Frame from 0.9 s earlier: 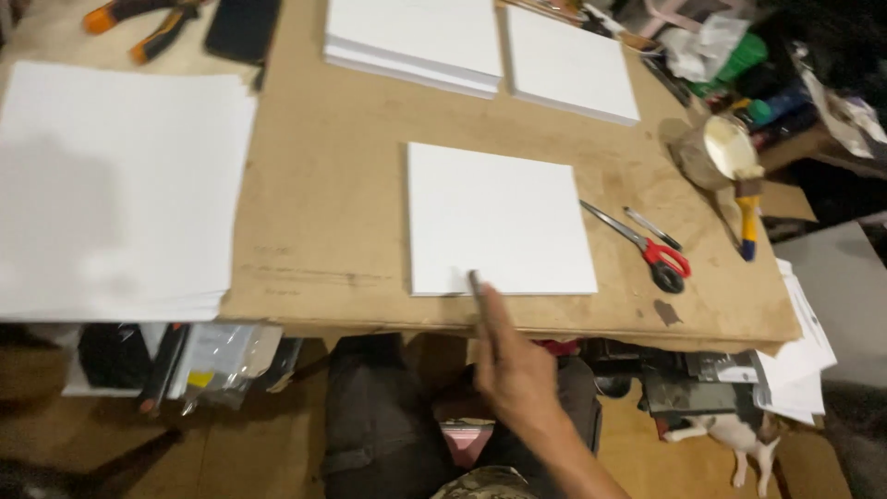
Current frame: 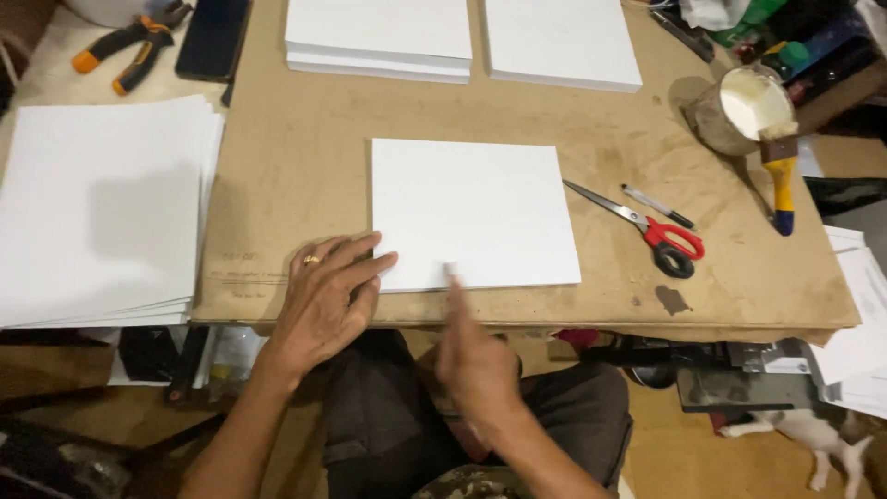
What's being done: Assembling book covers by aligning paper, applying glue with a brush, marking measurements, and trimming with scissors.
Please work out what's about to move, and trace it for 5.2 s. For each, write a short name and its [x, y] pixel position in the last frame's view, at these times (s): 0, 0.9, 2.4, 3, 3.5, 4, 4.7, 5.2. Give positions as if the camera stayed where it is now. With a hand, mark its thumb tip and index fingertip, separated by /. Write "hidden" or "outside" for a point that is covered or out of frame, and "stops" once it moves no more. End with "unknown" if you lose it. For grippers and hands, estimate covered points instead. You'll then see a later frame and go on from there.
white paper pad marked with an X: [471, 215] [471, 215] [471, 215] [459, 214] [432, 272] [506, 227] [428, 271] [454, 303]
red and black scissors: [649, 229] [649, 229] [649, 229] [649, 229] [648, 230] [687, 242] [650, 398] [565, 461]
brown comb: [452, 284] [378, 287] [634, 258] stops
left hand: [374, 285]/[395, 262] [373, 286]/[382, 238] [402, 289]/[406, 275] [412, 267]/[383, 243] [453, 352]/[478, 330] [488, 200]/[453, 116] [474, 460]/[470, 418] [513, 380]/[478, 350]
right hand: [457, 332]/[456, 278] [398, 341]/[393, 281] [466, 290]/[460, 278] [559, 272]/[564, 248] [676, 251]/[669, 232] [714, 280]/[708, 248] [630, 451]/[615, 424] outside

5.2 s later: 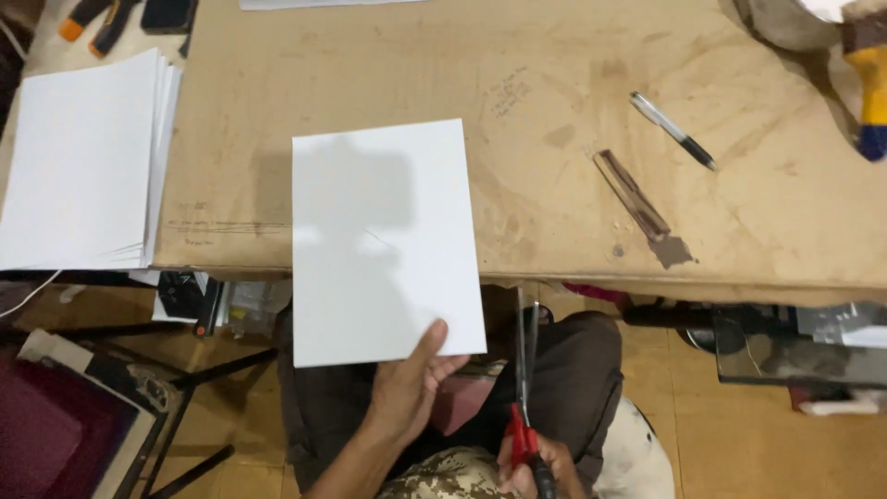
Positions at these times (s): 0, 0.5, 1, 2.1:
white paper pad marked with an X: [384, 243] [402, 256] stops
red and black scissors: [524, 413] [506, 429] [503, 420] [505, 427]
left hand: [439, 325]/[425, 294] [477, 356]/[465, 330] [473, 355]/[466, 356] [471, 353]/[456, 326]
right hand: [518, 460]/[500, 459] [517, 469]/[485, 468] [502, 465]/[489, 475] [489, 467]/[503, 483]

